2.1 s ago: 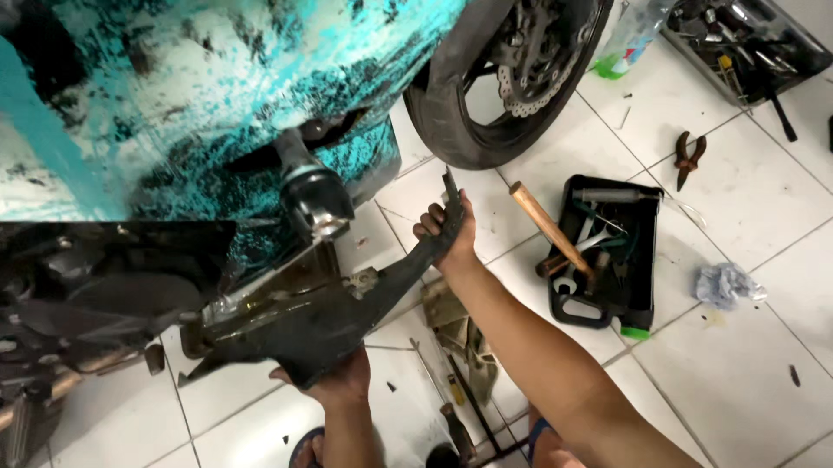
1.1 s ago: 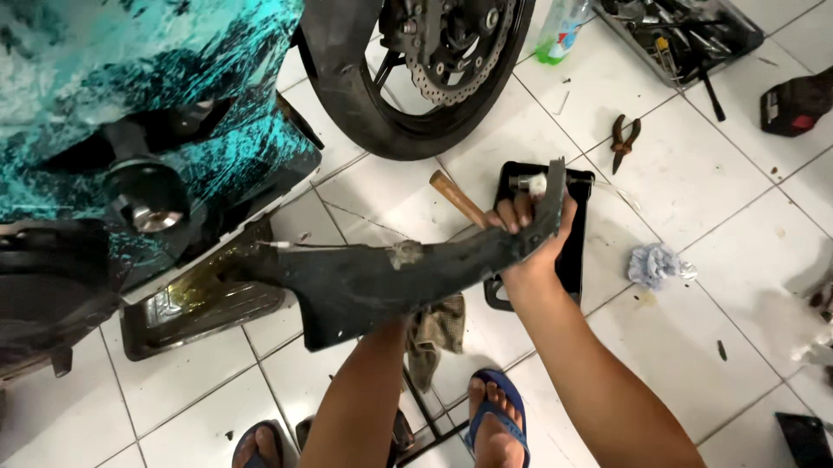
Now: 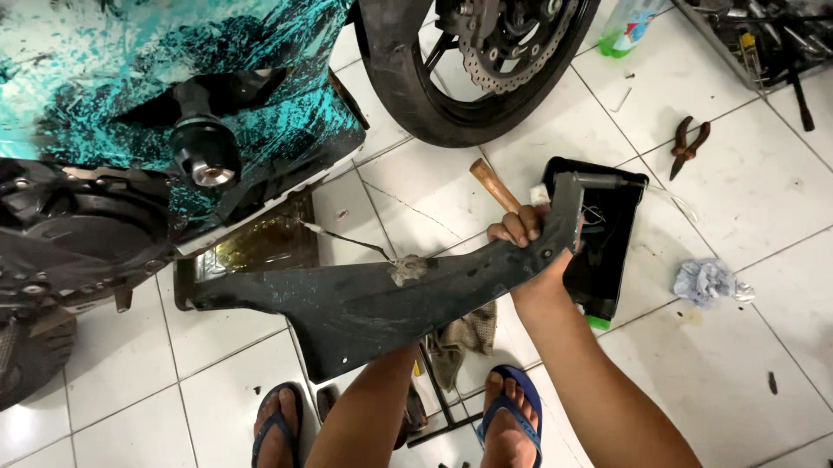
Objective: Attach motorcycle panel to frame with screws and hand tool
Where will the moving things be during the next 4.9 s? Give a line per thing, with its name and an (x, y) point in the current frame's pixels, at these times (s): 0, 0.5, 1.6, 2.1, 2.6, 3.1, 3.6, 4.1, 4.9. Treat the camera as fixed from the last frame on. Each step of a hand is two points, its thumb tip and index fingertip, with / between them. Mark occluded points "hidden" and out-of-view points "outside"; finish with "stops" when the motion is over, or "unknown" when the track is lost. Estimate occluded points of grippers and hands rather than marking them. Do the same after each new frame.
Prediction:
black Kawasaki fairing panel: (397, 302) (393, 281) (358, 296) (345, 319) (324, 336) (308, 346) (317, 347) (313, 377) (400, 368)
left hand: (384, 313)/(388, 311) (445, 293)/(445, 293) (301, 250)/(295, 240) (259, 267)/(267, 266) (236, 288)/(250, 279) (221, 285)/(249, 289) (239, 342)/(253, 334) (185, 394)/(196, 384) (165, 402)/(156, 382)
right hand: (555, 208)/(552, 235) (563, 205)/(540, 215) (507, 194)/(481, 211) (466, 206)/(440, 223) (428, 207)/(417, 242) (408, 210)/(401, 243) (448, 215)/(420, 237) (470, 169)/(429, 224) (591, 201)/(561, 231)

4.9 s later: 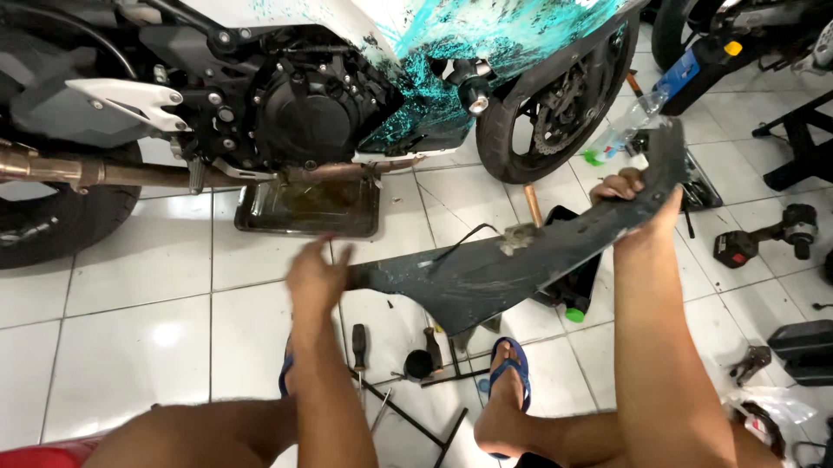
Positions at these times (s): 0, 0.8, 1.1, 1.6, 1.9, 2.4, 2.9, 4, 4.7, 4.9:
black Kawasaki fairing panel: (510, 270) (389, 200) (374, 199) (368, 198) (363, 200) (364, 199) (365, 198) (359, 197) (369, 182) (369, 181)
left hand: (350, 248)/(333, 239) (292, 196)/(281, 209) (286, 209)/(279, 216) (288, 203)/(280, 206) (285, 196)/(278, 202) (290, 191)/(289, 200) (293, 196)/(300, 210) (284, 201)/(282, 217) (376, 169)/(352, 153) (375, 168)/(354, 154)
right hand: (670, 171)/(651, 184) (494, 183)/(485, 190) (458, 168)/(475, 190) (455, 161)/(477, 177) (450, 167)/(466, 170) (452, 170)/(470, 173) (452, 173)/(473, 181) (443, 161)/(458, 162) (439, 163)/(454, 162) (441, 159)/(450, 155)

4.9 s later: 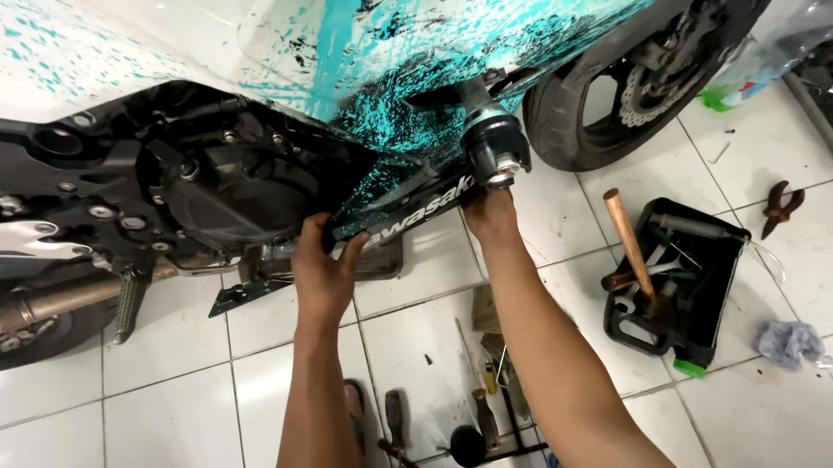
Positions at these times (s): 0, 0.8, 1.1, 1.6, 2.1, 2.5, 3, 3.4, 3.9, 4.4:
left hand: (366, 233)/(334, 215) (364, 241)/(338, 223) (364, 241)/(337, 221) (365, 242)/(334, 223) (363, 239)/(331, 220) (364, 243)/(331, 224) (361, 249)/(328, 228) stops
right hand: (474, 164)/(489, 154) (501, 130)/(490, 117) (524, 124)/(511, 116) (520, 126)/(508, 135) (492, 128)/(510, 117) (499, 139)/(518, 147) (510, 115)/(508, 146) (507, 144)/(487, 153) (502, 154)/(485, 157) (501, 150)/(478, 158)

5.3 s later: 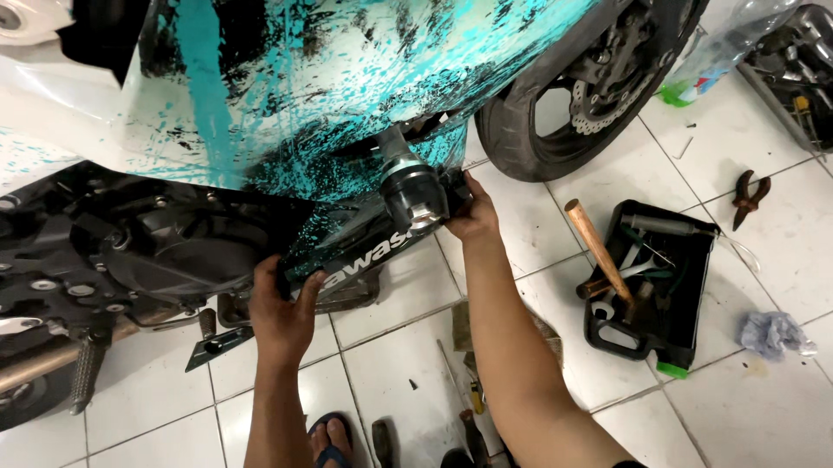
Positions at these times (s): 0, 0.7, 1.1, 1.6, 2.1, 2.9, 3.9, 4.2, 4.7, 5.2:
right hand: (463, 169)/(447, 175) (451, 162)/(445, 167) (451, 164)/(445, 171) (459, 168)/(482, 188) (462, 156)/(458, 144) (464, 168)/(464, 151) (464, 152)/(462, 132) (455, 127)/(438, 116) (454, 124)/(446, 135) (466, 146)/(464, 130)

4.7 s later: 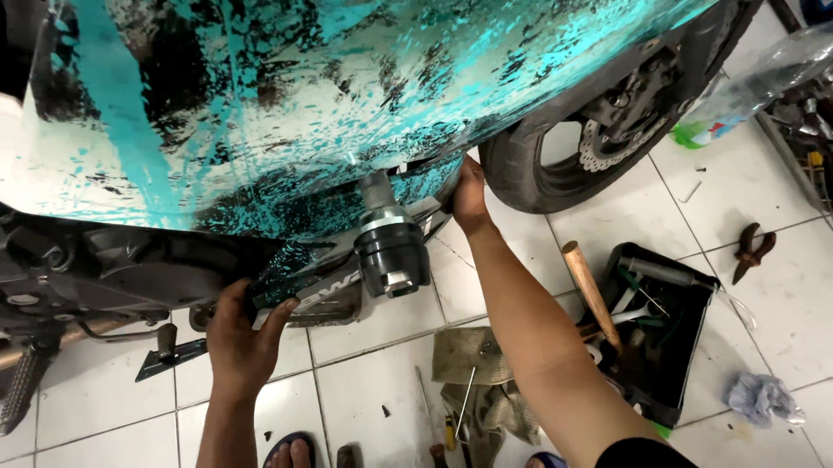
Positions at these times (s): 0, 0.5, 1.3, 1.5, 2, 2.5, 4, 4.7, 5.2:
black Kawasaki fairing panel: (305, 291) (303, 297) (308, 305) (304, 310) (300, 317) (299, 321) (310, 316) stops
left hand: (290, 303)/(256, 282) (289, 306)/(251, 283) (287, 310)/(259, 275) (286, 311)/(253, 276) (277, 317)/(235, 304) (279, 324)/(232, 308) (291, 326)/(242, 318) stops
right hand: (454, 155)/(444, 165) (465, 177)/(465, 159) (461, 217)/(478, 225) (466, 221)/(470, 222) (456, 221)/(461, 221) (456, 222)/(463, 225) (457, 207)/(472, 202) (453, 201)/(457, 204) (451, 202)/(465, 201)

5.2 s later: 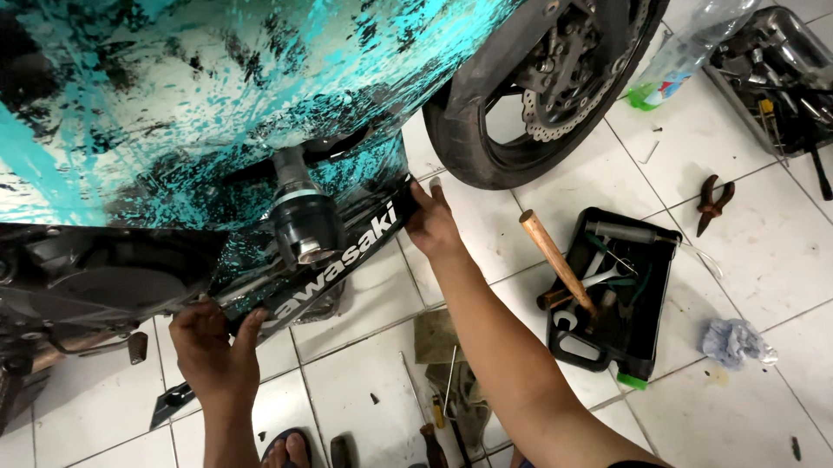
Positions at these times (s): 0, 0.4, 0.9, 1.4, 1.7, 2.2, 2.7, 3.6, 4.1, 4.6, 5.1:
black Kawasaki fairing panel: (279, 306) (283, 317) (275, 315) (272, 307) (270, 288) (268, 290) (267, 294) (267, 295) (259, 296) stops
left hand: (260, 314)/(208, 310) (264, 311)/(203, 282) (256, 311)/(206, 288) (255, 306)/(207, 277) (249, 302)/(215, 283) (248, 299)/(206, 283) (247, 301)/(206, 285) (448, 197)/(418, 189) (424, 188)/(410, 179) (423, 162)/(409, 165) (424, 160)/(412, 174)
right hand: (413, 182)/(428, 180) (414, 182)/(443, 178) (413, 184)/(444, 184) (415, 187)/(448, 192) (413, 185)/(422, 178) (412, 193)/(410, 186) (418, 184)/(416, 188) (423, 175)/(420, 176) (419, 185)/(417, 182) (418, 182)/(426, 187) (424, 187)/(433, 196)

